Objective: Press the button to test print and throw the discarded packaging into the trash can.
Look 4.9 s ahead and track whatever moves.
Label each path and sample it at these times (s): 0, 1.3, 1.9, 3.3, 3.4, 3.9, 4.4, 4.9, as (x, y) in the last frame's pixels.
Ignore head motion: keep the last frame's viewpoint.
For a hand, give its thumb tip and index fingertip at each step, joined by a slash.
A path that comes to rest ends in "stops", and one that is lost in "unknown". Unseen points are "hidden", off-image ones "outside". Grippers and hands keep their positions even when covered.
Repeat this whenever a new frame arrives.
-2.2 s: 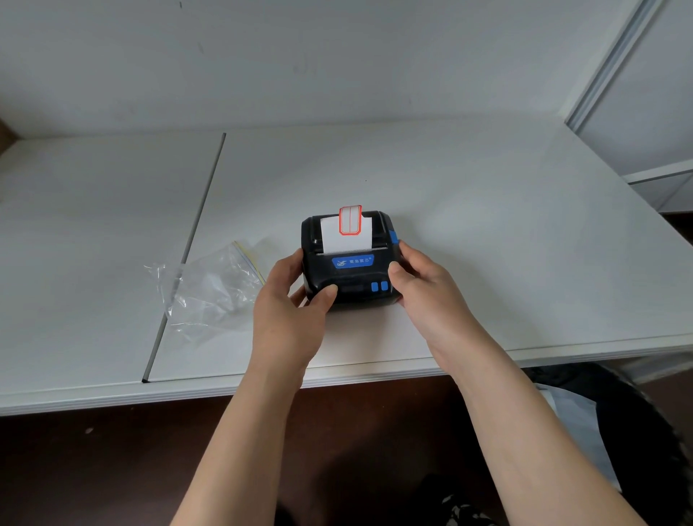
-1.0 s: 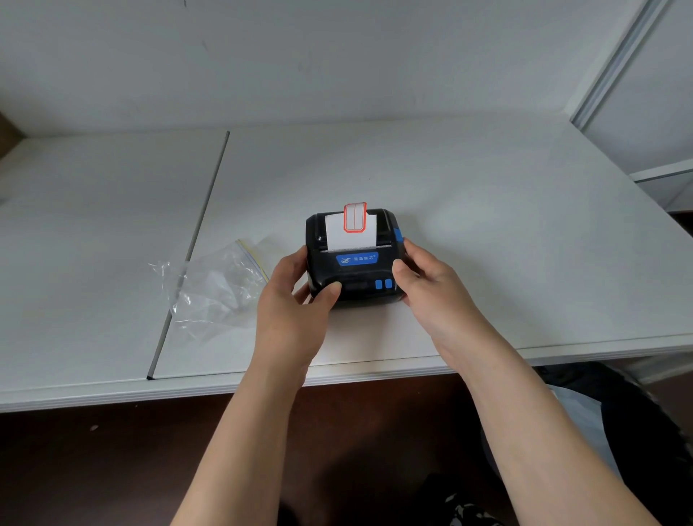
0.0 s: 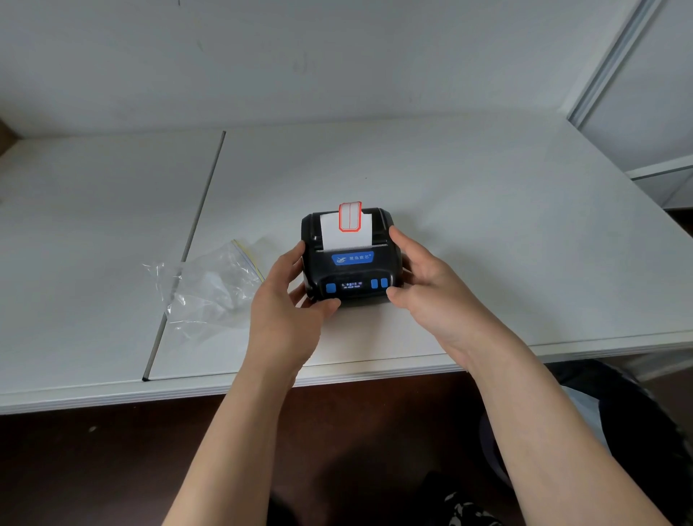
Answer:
right hand: (392, 293)/(387, 227) (388, 282)/(390, 226) (388, 278)/(390, 225) (378, 298)/(387, 230) stops

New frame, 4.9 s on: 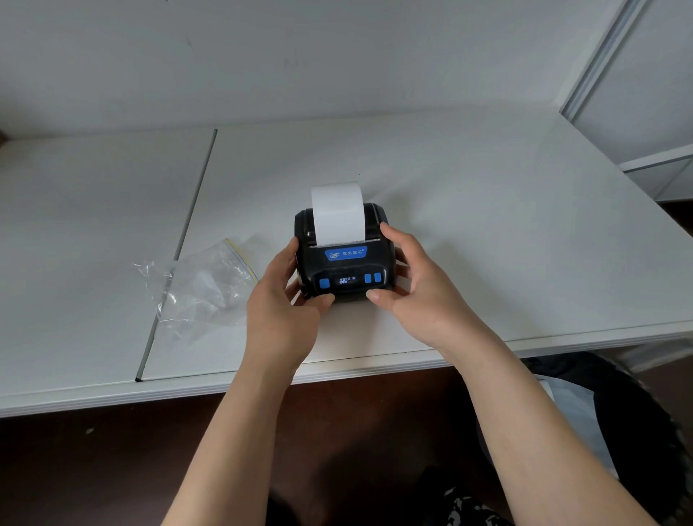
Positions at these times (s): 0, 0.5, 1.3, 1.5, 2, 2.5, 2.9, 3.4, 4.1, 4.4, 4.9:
clear plastic zip bag: (201, 287) (201, 287) (201, 287) (201, 287) (201, 287) (201, 287) (201, 287) (201, 295) (246, 331) (394, 386) (675, 413)
left hand: (328, 296)/(301, 235) (328, 297)/(301, 235) (328, 297)/(301, 235) (328, 296)/(300, 234) (328, 296)/(301, 234) (282, 277)/(276, 229) (148, 273)/(91, 253) (170, 306)/(175, 312) (189, 343)/(185, 327) (308, 388)/(292, 373) (576, 394)/(600, 379)
right hand: (370, 293)/(378, 223) (370, 292)/(379, 223) (370, 292)/(378, 223) (370, 291)/(378, 222) (369, 293)/(377, 224) (414, 249)/(399, 192) (280, 286)/(238, 258) (248, 318)/(233, 288) (308, 304)/(298, 316) (481, 349)/(487, 342) outside

